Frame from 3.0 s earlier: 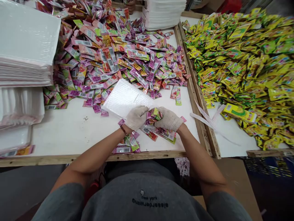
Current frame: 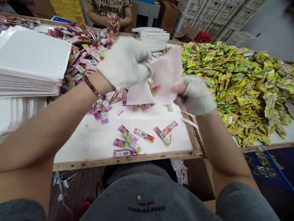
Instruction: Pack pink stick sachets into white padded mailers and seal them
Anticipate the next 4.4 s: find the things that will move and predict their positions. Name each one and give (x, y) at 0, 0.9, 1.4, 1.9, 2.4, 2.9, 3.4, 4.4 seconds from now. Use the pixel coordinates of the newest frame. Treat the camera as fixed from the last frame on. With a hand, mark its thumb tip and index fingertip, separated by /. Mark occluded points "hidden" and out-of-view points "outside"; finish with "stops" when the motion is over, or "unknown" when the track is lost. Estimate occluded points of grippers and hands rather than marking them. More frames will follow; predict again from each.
white padded mailer: (154, 83) (142, 116) (144, 120) (144, 114) (142, 111) (142, 110) (142, 109) (144, 107)
thin adhesive backing strip: hidden hidden hidden hidden (176, 122) (172, 125) (168, 127) (207, 167)
left hand: (142, 68)/(140, 74) (154, 123)/(155, 119) (153, 124)/(154, 118) (149, 125)/(153, 118) (148, 123)/(154, 115) (148, 124)/(153, 116) (150, 122)/(154, 115) (149, 134)/(149, 126)

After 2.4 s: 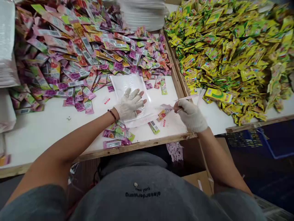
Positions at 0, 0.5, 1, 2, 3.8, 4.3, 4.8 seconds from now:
thin adhesive backing strip: (168, 107) (164, 111) (160, 113) (199, 149) hidden hidden hidden
left hand: (139, 111)/(145, 101) (139, 111)/(144, 102) (140, 109)/(144, 101) (139, 122)/(139, 114) unknown
right hand: (173, 112)/(170, 113) (146, 119)/(144, 120) (162, 115)/(159, 115) (193, 138)/(190, 139) (137, 92)/(140, 87) (139, 91)/(139, 84) (160, 102)/(163, 90)

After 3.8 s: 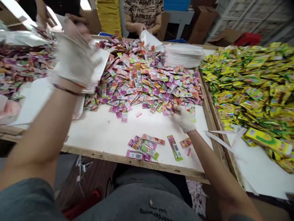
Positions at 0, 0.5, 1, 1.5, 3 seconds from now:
right hand: (168, 112)/(171, 108) (169, 110)/(170, 104) (190, 125)/(194, 114) (178, 130)/(175, 130) (180, 115)/(181, 113)

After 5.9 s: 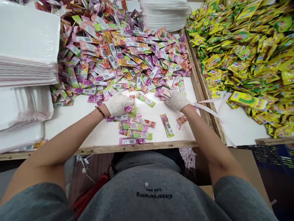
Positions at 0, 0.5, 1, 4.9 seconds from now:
bunch of pink stick sachets: (163, 93) (163, 104) (164, 116) (155, 108)
small bunch of pink and green sachets: (130, 109) (121, 114) hidden hidden
white padded mailer: (27, 34) (27, 34) (27, 34) (130, 92)
left hand: (127, 111)/(131, 109) (118, 118)/(122, 110) unknown

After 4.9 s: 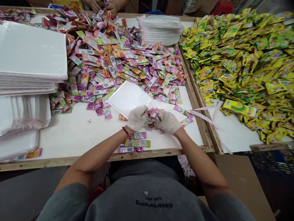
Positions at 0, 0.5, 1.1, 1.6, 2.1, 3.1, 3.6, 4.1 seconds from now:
bunch of pink stick sachets: (154, 115) (152, 114) (153, 112) (158, 111) (160, 111) (159, 97) (163, 33) hidden
white padded mailer: (130, 101) (128, 97) (129, 95) (126, 99) (127, 95) (124, 105) (151, 74) (155, 67)
left hand: (147, 111)/(144, 116) (149, 107)/(149, 108) (146, 108)/(147, 108) (147, 109)/(147, 111) (149, 110)/(148, 113) (145, 99)/(141, 104) (138, 51)/(133, 55) (138, 37)/(138, 43)
right hand: (155, 123)/(152, 118) (152, 123)/(149, 114) (151, 113)/(151, 109) (158, 113)/(161, 109) (152, 120)/(153, 121) (156, 104)/(156, 106) (172, 53)/(181, 57) (178, 50)/(188, 64)

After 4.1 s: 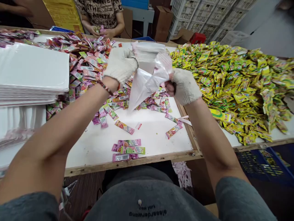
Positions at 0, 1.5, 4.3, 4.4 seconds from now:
white padded mailer: (147, 83) (143, 121) hidden hidden
left hand: (133, 62)/(133, 66) (158, 125)/(158, 119) unknown
right hand: (162, 72)/(171, 81) (159, 145)/(156, 149) (150, 108)/(151, 102) (145, 104)/(149, 96)

